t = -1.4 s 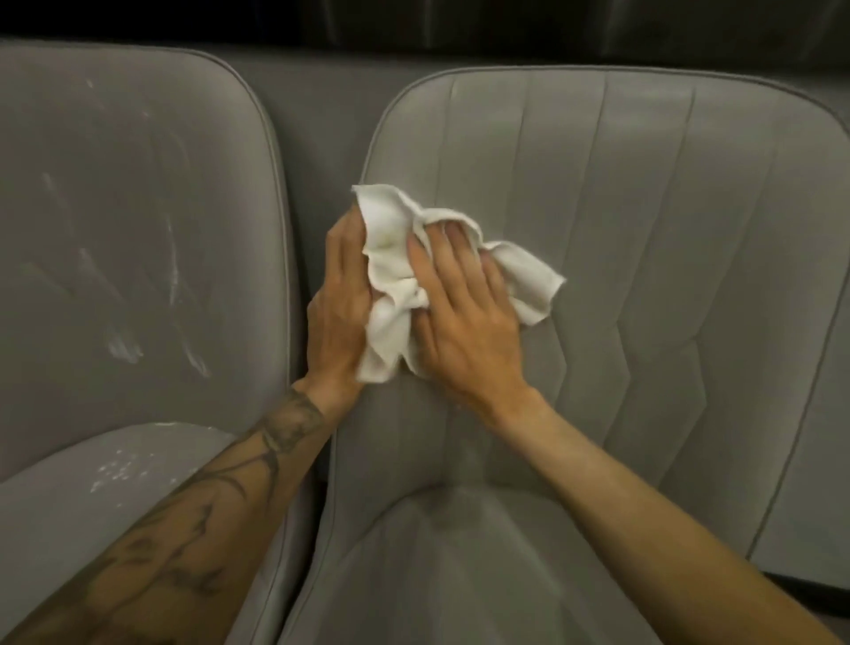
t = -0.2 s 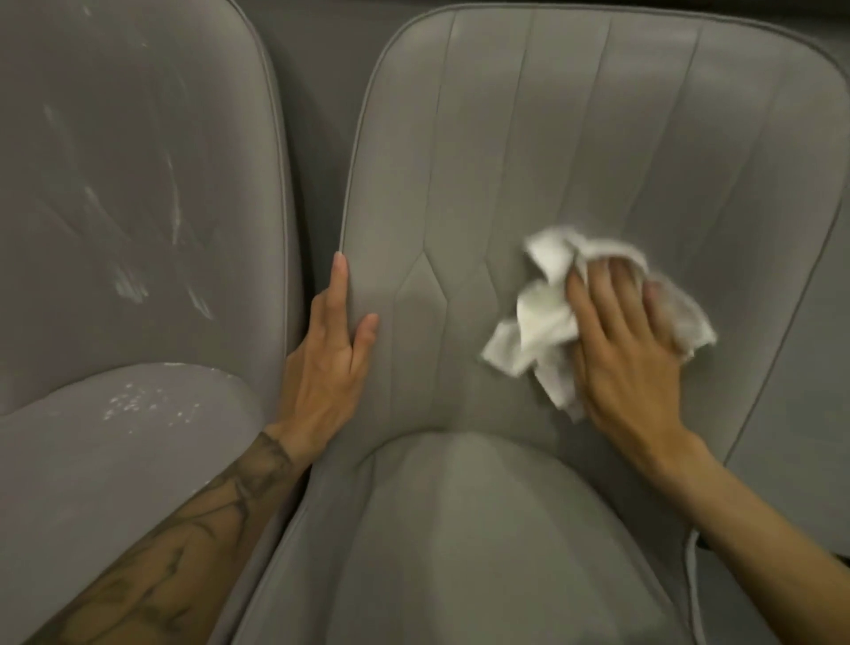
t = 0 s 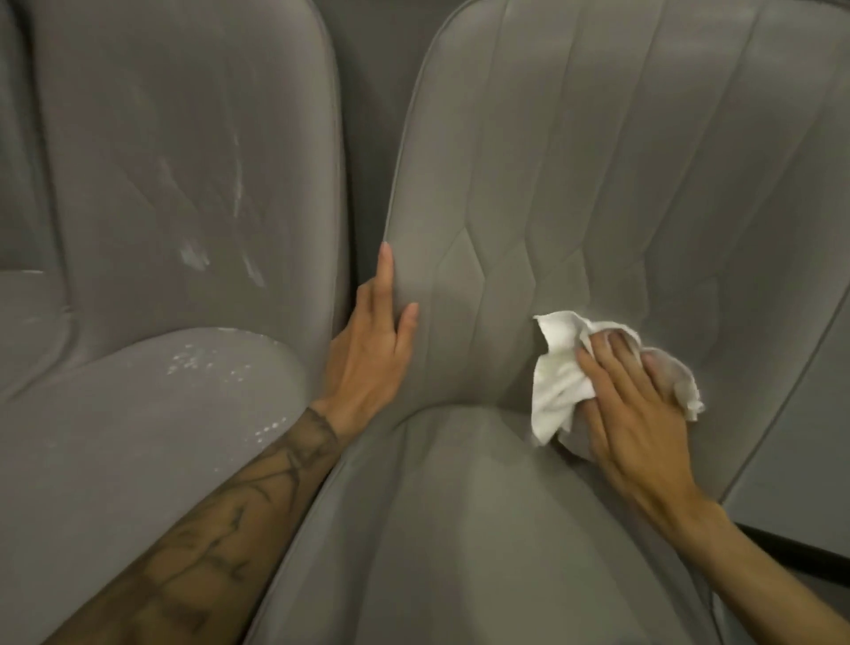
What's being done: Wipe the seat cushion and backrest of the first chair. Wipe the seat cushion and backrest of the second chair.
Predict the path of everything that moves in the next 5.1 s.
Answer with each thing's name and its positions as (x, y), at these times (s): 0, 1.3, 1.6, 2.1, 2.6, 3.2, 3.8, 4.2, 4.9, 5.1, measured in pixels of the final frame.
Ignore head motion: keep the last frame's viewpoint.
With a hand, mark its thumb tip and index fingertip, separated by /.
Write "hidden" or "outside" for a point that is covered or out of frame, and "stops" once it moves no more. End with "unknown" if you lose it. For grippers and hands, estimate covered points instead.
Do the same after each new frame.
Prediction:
white cleaning cloth: (604, 379) (121, 572) (236, 457) (185, 493) (196, 496) (122, 542) (234, 468) (264, 409) (190, 380) (250, 386)
left hand: (412, 305)/(382, 245) (35, 538)/(61, 486) (35, 533)/(58, 481) (36, 530)/(57, 480) (28, 534)/(56, 481) outside outside outside stops
right hand: (595, 394)/(587, 347) (76, 584)/(115, 515) (182, 458)/(226, 412) (137, 499)/(171, 443) (151, 491)/(193, 440) (83, 528)/(142, 475) (198, 454)/(237, 418) (227, 399)/(262, 368) (155, 375)/(188, 346) (224, 380)/(250, 352)

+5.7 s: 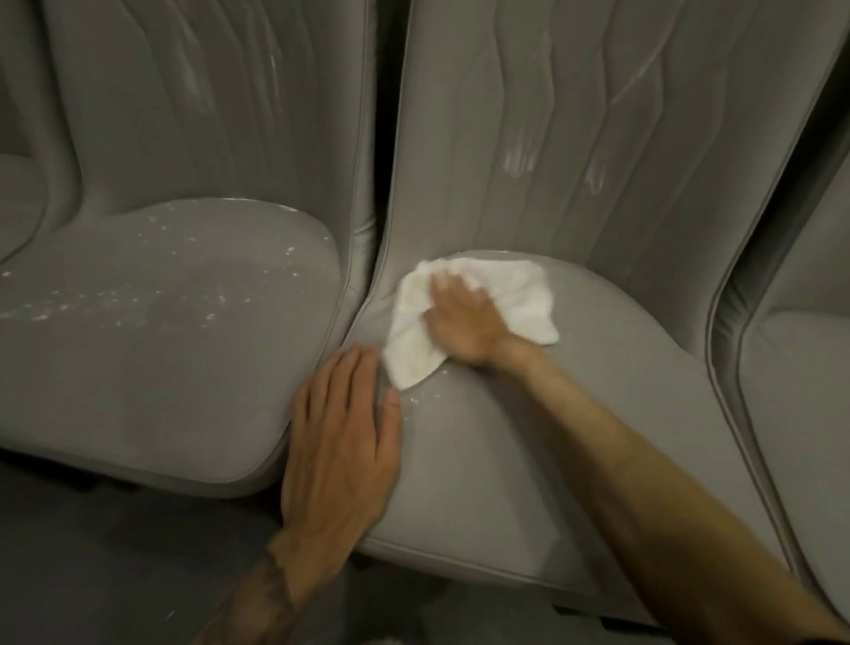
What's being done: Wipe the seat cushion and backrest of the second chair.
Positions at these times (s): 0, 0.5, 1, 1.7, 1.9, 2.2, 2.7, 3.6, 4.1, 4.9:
white cleaning cloth: (469, 309) (443, 373) (452, 497) (609, 368) (579, 375) (659, 408) (663, 414) (515, 285) (462, 295) (510, 285)
left hand: (384, 392)/(366, 356) (374, 386)/(356, 350) (372, 387)/(369, 360) (382, 397)/(376, 371) (389, 404)/(377, 373) (389, 406)/(378, 373) (401, 396)/(382, 363) (409, 312)/(393, 296) (398, 310)/(389, 290) (401, 296)/(399, 292)
right hand: (426, 309)/(435, 272) (403, 381)/(390, 331) (420, 535)/(379, 472) (578, 364)/(565, 323) (535, 369)/(530, 326) (624, 405)/(614, 354) (624, 408)/(623, 357) (480, 272)/(504, 245) (426, 297)/(427, 265) (491, 280)/(490, 251)

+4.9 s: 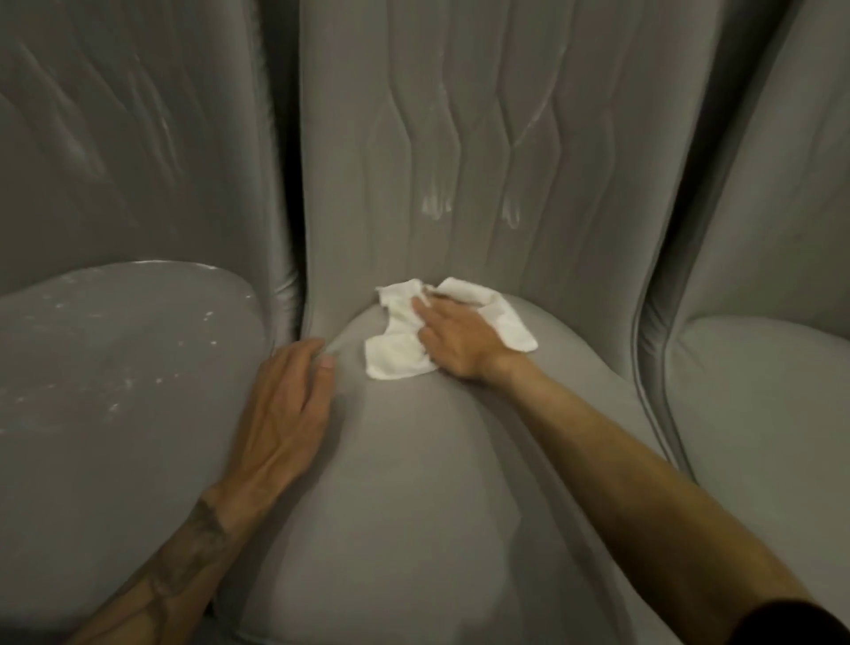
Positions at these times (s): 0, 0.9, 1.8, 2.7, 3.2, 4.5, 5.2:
white cleaning cloth: (445, 326) (554, 388) (540, 216) (574, 32) (552, 69) (512, 184) (536, 103)
left hand: (326, 361)/(327, 352) (342, 347)/(329, 330) (387, 69)/(398, 7) (371, 49)/outside stops
right hand: (425, 324)/(422, 293) (521, 385)/(515, 342) (520, 206)/(542, 160) (541, 16)/outside (518, 56)/outside (492, 171)/(517, 116) (513, 90)/(553, 27)

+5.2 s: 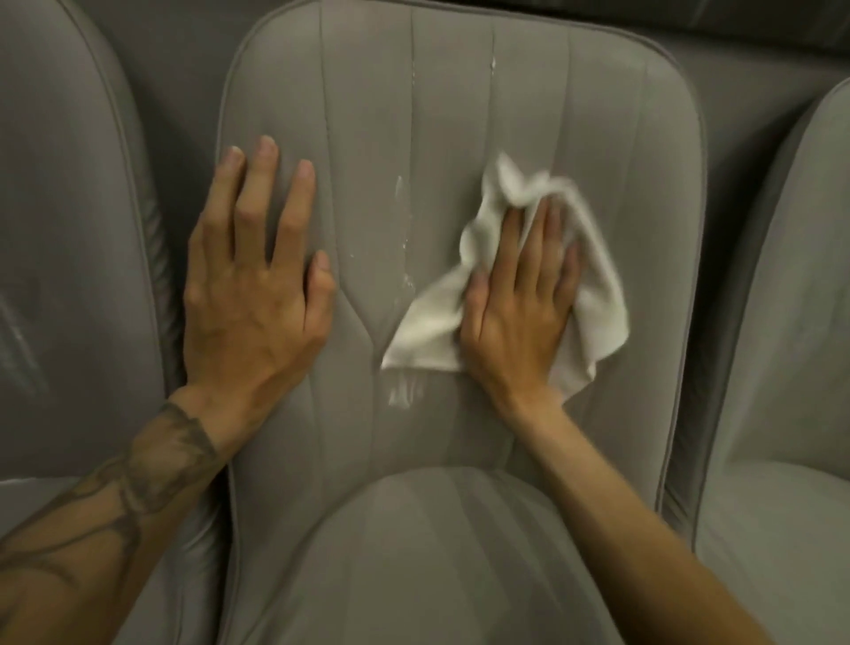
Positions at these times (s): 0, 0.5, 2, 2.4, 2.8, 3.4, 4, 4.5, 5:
white cleaning cloth: (515, 286) (489, 177) (431, 280) (428, 387) (432, 392) (364, 373) (385, 205) (496, 322) (390, 227)
left hand: (308, 249)/(287, 160) (304, 251)/(286, 162) (298, 246)/(264, 158) (299, 244)/(263, 156) (295, 247)/(264, 152) (256, 241)/(219, 161) stops
right hand: (486, 270)/(528, 212) (425, 161)/(462, 81) (389, 269)/(413, 202) (396, 413)/(364, 373) (387, 375)/(376, 327) (333, 365)/(318, 306) (355, 187)/(357, 109) (457, 314)/(475, 256) (345, 209)/(357, 134)

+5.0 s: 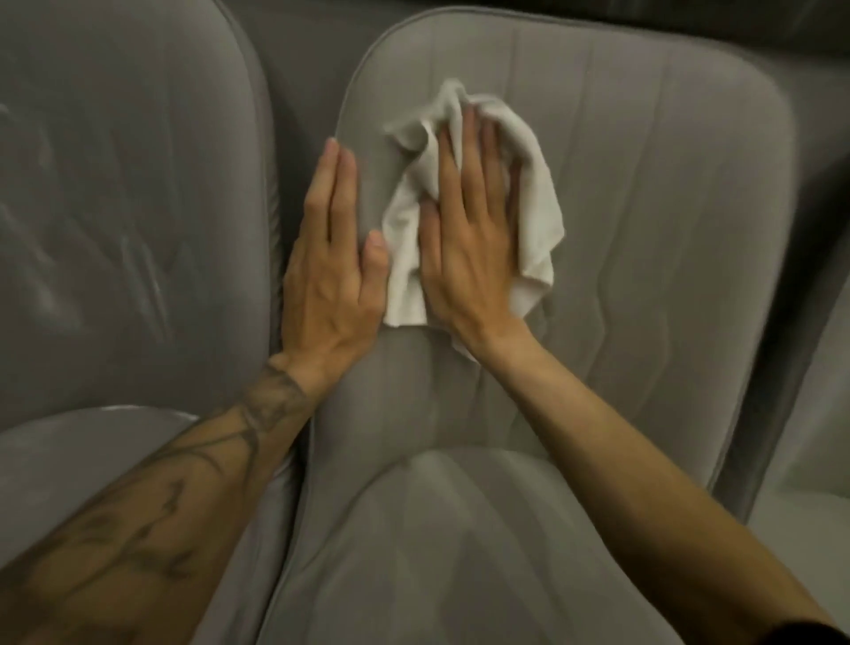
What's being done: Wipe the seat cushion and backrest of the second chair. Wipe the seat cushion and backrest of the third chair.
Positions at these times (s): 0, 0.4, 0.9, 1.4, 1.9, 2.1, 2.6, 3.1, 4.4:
white cleaning cloth: (471, 219) (360, 408) (229, 572) outside outside (201, 637) (170, 560) (138, 589) outside
left hand: (364, 223)/(332, 152) (348, 241)/(339, 180) outside outside outside outside outside outside outside
right hand: (433, 200)/(454, 133) (343, 396)/(337, 343) (163, 604)/(134, 545) outside outside outside/(140, 579) (87, 575)/(138, 493) (73, 588)/(117, 511) outside/(18, 642)

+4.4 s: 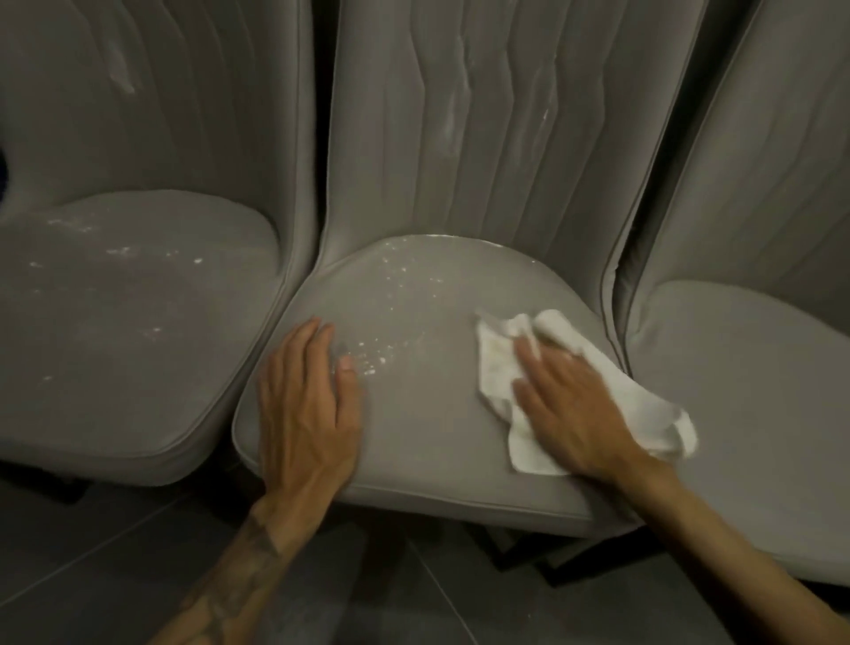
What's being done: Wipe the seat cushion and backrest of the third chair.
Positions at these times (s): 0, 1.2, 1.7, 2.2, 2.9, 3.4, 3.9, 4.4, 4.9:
white cleaning cloth: (568, 392) (380, 378) (421, 339) (417, 305) (477, 311) (369, 350) (558, 314) (533, 290) (467, 269)
left hand: (339, 356)/(329, 327) (267, 359)/(272, 352) (304, 353)/(288, 332) (307, 354)/(285, 328) (306, 354)/(281, 327) (301, 349)/(275, 317) (314, 362)/(293, 337) stops
right hand: (521, 378)/(521, 335) (320, 384)/(321, 331) (369, 341)/(370, 298) (364, 309)/(370, 273) (438, 311)/(433, 280) (314, 383)/(280, 353) (526, 303)/(533, 279) (491, 274)/(504, 258) (423, 254)/(438, 233)

